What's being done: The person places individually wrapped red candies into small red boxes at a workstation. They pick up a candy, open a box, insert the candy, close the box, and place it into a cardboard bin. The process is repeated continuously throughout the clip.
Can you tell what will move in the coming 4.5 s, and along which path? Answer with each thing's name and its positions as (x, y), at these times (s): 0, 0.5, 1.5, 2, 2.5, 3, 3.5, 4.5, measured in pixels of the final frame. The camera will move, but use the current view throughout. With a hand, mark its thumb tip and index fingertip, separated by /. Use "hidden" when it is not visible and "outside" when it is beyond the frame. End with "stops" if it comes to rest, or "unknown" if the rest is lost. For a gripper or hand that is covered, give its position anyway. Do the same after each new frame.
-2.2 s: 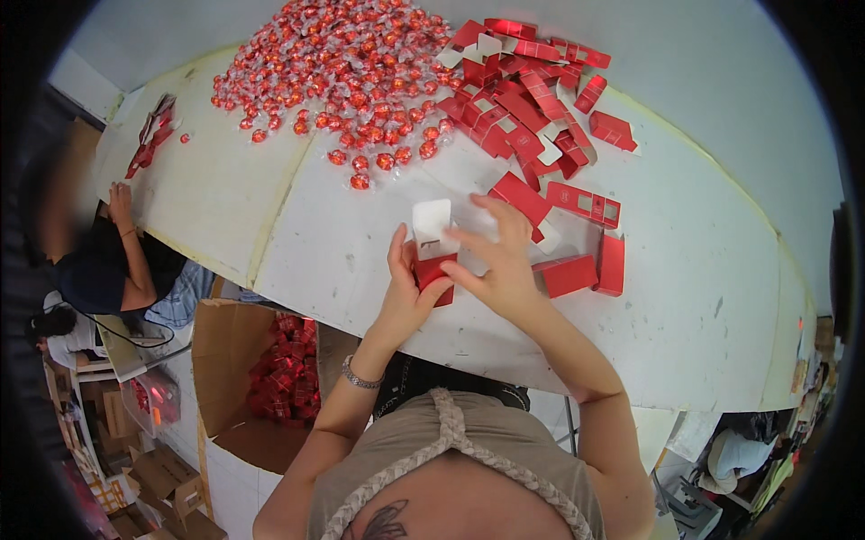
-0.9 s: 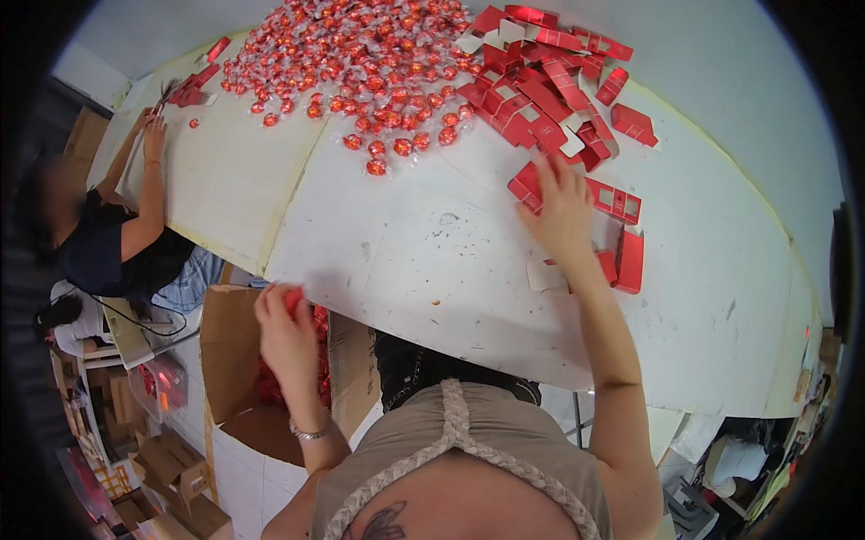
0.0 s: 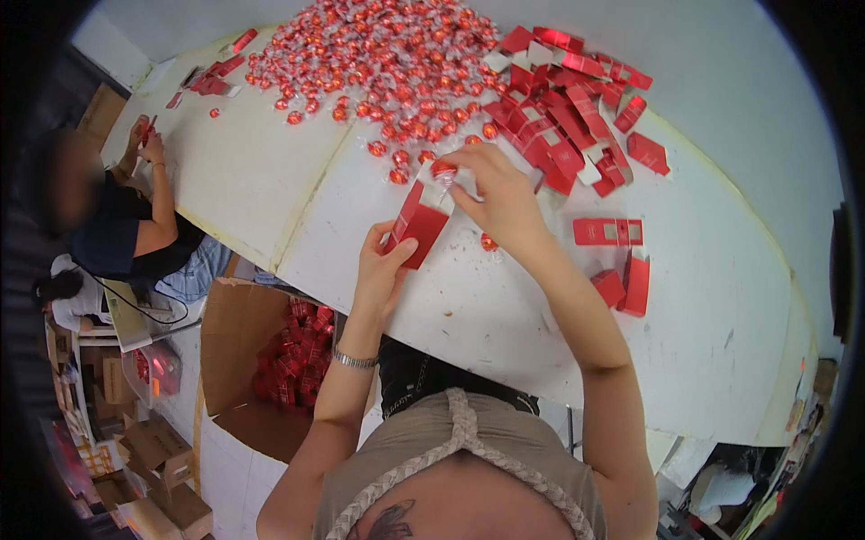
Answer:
small red box: (419, 227) (459, 253) (472, 257) (474, 264) (476, 295) (471, 300) hidden hidden
small red box: (608, 288) (608, 288) (608, 288) (608, 288) (608, 288) (608, 288) (599, 286) (359, 250)
red wrapped candy: (443, 170) (462, 227) hidden hidden hidden hidden hidden hidden
red wrapped candy: (399, 175) (399, 175) (399, 175) (399, 175) (399, 175) (399, 175) (399, 175) (430, 181)
left hand: (411, 237)/(402, 223) (467, 268)/(455, 226) (471, 281)/(453, 240) (477, 277)/(448, 226) (483, 292)/(465, 251) (478, 305)/(449, 247) (276, 339)/(262, 321) (387, 255)/(367, 231)
right hand: (461, 188)/(453, 168) (493, 207)/(496, 190) (463, 293)/(468, 277) (479, 257)/(495, 225) (472, 264)/(472, 252) (483, 268)/(471, 249) (584, 328)/(567, 296) (429, 193)/(438, 177)

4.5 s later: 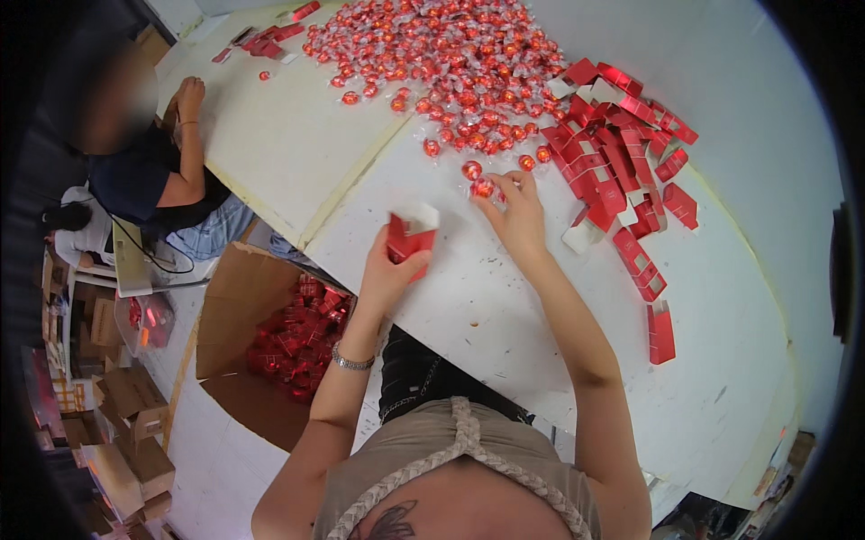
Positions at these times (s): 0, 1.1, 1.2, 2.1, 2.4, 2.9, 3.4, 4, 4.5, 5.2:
small red box: (409, 243) (502, 252) (500, 264) (518, 302) hidden hidden hidden hidden hidden hidden
small red box: (595, 219) (595, 219) (595, 219) (595, 219) (611, 219) (446, 241) (456, 244) (499, 256) (510, 278) (507, 294)
red wrapped candy: hidden hidden (583, 236) (583, 236) (583, 236) (574, 240) (507, 185) (523, 236) hidden hidden
left hand: (425, 253)/(407, 225) (507, 261)/(496, 217) (506, 264)/(489, 215) (511, 297)/(492, 250) (340, 294)/(322, 273) (469, 251)/(440, 218) (467, 253)/(457, 224) (511, 273)/(506, 237) (512, 280)/(499, 229) (509, 293)/(487, 244)
right hand: (478, 200)/(488, 186) (510, 261)/(515, 231) (525, 247)/(542, 216) (525, 285)/(517, 273) (615, 233)/(617, 225) (567, 241)/(578, 226) (496, 198)/(504, 175) (512, 244)/(522, 220) (522, 268)/(527, 241) (518, 262)/(511, 251)

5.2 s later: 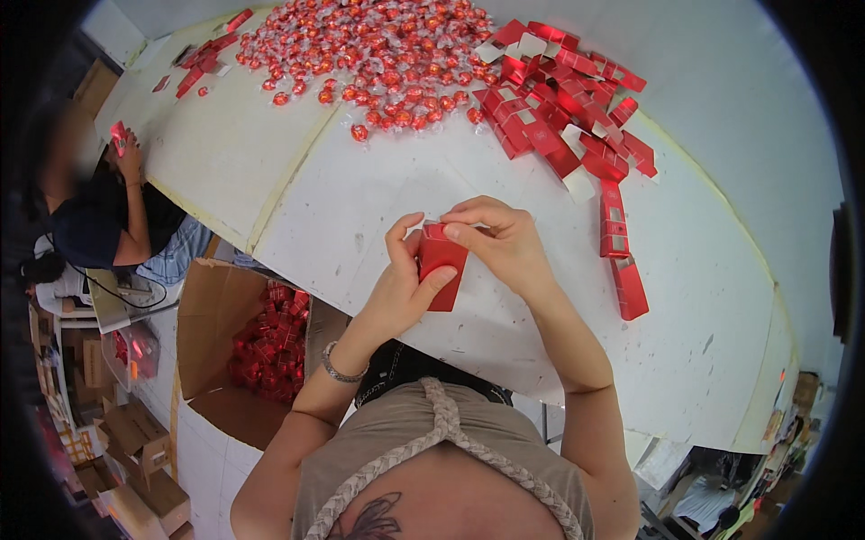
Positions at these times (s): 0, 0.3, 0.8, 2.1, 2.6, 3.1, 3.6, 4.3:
small red box: (439, 267) (311, 265) hidden hidden hidden hidden hidden hidden
small red box: (512, 135) (513, 132) (349, 230) (434, 238) (450, 273) (437, 271) (422, 278) hidden
small red box: hidden hidden (503, 135) (503, 135) (503, 135) (503, 135) (503, 135) (461, 161)
left hand: (446, 266)/(418, 219) (326, 269)/(307, 249) (369, 240)/(347, 211) (453, 260)/(421, 203) (457, 263)/(441, 226) (443, 269)/(411, 218) (427, 272)/(412, 225) (374, 261)/(356, 224)
right hand: (449, 233)/(441, 222) (520, 152)/(509, 121) (399, 100)/(408, 76) (435, 237)/(448, 208) (449, 249)/(451, 231) (451, 237)/(443, 226) (442, 240)/(429, 234) (465, 179)/(465, 169)

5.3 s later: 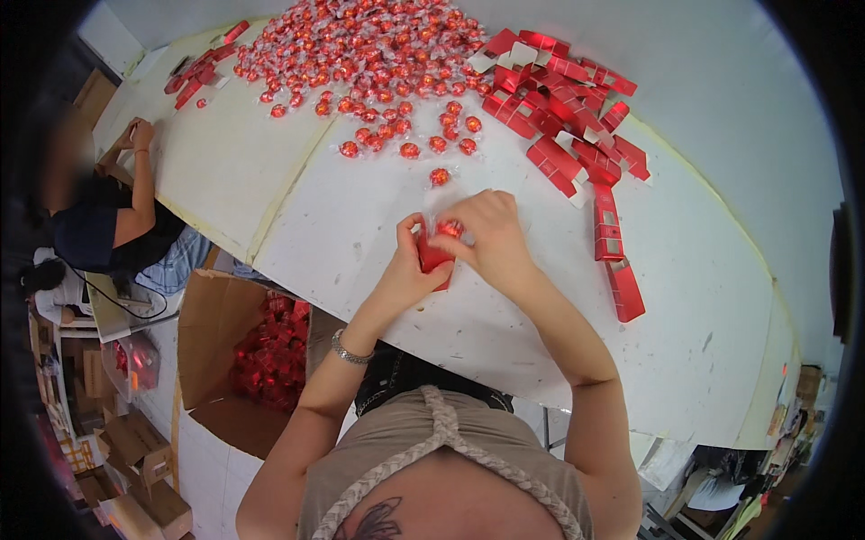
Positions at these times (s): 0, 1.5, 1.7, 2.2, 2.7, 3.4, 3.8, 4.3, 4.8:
small red box: (435, 256) (425, 311) hidden hidden hidden hidden hidden hidden hidden
small red box: (556, 165) (556, 165) (557, 161) (367, 244) (417, 247) (448, 270) (451, 279) (449, 301) hidden
small red box: (607, 224) (607, 224) (607, 224) (607, 224) (607, 224) (607, 224) (607, 224) (607, 224) (395, 277)
red wrapped candy: (439, 177) (439, 177) (439, 177) (439, 178) (436, 231) hidden hidden hidden hidden
left hand: (449, 263)/(420, 216) (430, 304)/(429, 276) (273, 306)/(260, 290) (389, 266)/(389, 243) (429, 249)/(422, 233) (463, 272)/(438, 223) (461, 272)/(435, 238) (454, 296)/(440, 255) (386, 291)/(369, 243)
right hand: (436, 242)/(444, 218) (452, 302)/(434, 290) (568, 178)/(574, 159) (444, 158)/(464, 136) (421, 242)/(434, 218) (457, 255)/(456, 236) (458, 237)/(451, 231) (464, 272)/(450, 266) (405, 258)/(401, 233)

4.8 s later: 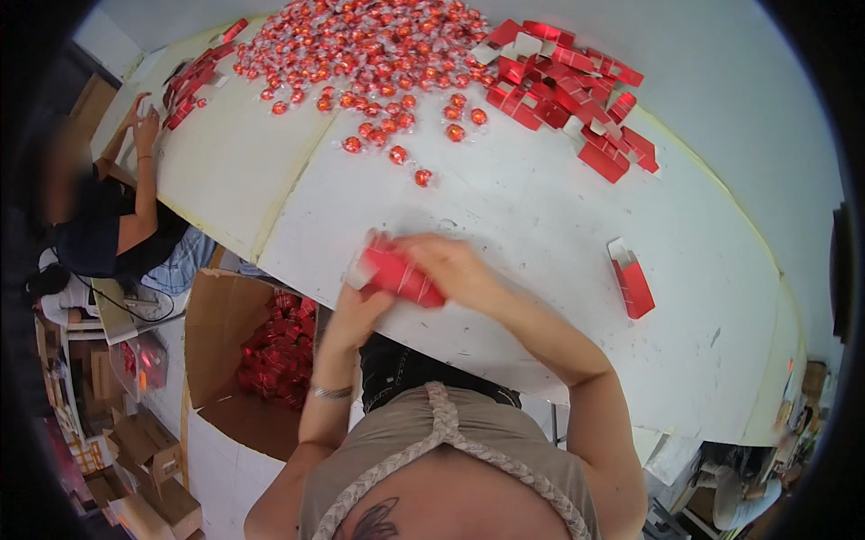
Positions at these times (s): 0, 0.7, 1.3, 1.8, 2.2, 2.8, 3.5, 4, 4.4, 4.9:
small red box: (401, 275) (430, 263) (444, 275) (454, 285) (455, 291) hidden hidden hidden hidden hidden
small red box: (632, 283) (632, 283) (632, 283) (632, 283) (632, 283) (617, 271) (395, 243) (432, 245) (449, 264) (445, 276)
red wrapped candy: (456, 132) (456, 132) (456, 132) (456, 132) (456, 132) (456, 132) (445, 181) (441, 218) hidden hidden
red wrapped candy: (478, 116) (478, 116) (478, 116) (478, 116) (478, 116) (478, 116) (439, 167) hidden hidden hidden
left hand: (392, 289)/(375, 240) (450, 270)/(425, 227) (458, 271)/(431, 228) (457, 260)/(450, 244) (461, 278)/(437, 231) (261, 306)/(242, 292) (412, 251)/(401, 227) (454, 264)/(433, 213) (455, 262)/(435, 213) (452, 270)/(425, 223)
right hand: (411, 255)/(407, 229) (438, 232)/(450, 230) (463, 270)/(465, 248) (465, 238)/(459, 238) (469, 256)/(459, 241) (604, 285)/(628, 254) (439, 200)/(444, 179) (448, 233)/(442, 205) (453, 251)/(450, 234) (453, 231)/(443, 220)

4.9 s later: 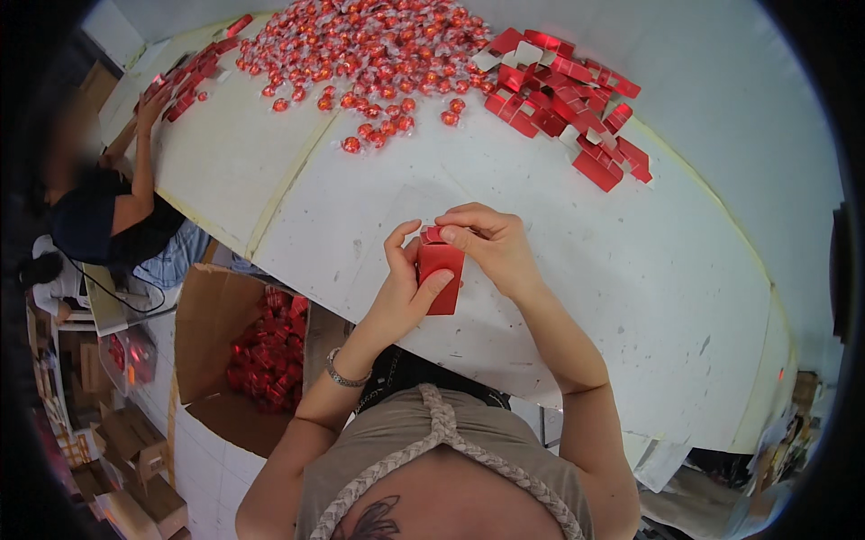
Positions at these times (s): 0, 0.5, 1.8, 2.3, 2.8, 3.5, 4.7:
small red box: (439, 275) (261, 294) hidden hidden hidden hidden hidden
small red box: (512, 115) (508, 109) (429, 234) (424, 242) (430, 257) (417, 247) hidden
small red box: (511, 78) (511, 78) (511, 78) (511, 78) (511, 78) (511, 78) (425, 128)
red wrapped candy: (449, 117) (449, 117) (434, 189) hidden hidden hidden hidden
left hand: (445, 271)/(420, 225) (278, 303)/(257, 289) (447, 241)/(418, 198) (435, 240)/(405, 197) (442, 249)/(411, 217) (431, 254)/(397, 203) (340, 273)/(297, 235)
right hand: (448, 233)/(438, 222) (499, 130)/(512, 101) (431, 198)/(441, 197) (442, 213)/(448, 180) (437, 212)/(430, 205) (433, 204)/(416, 205) (434, 137)/(427, 134)

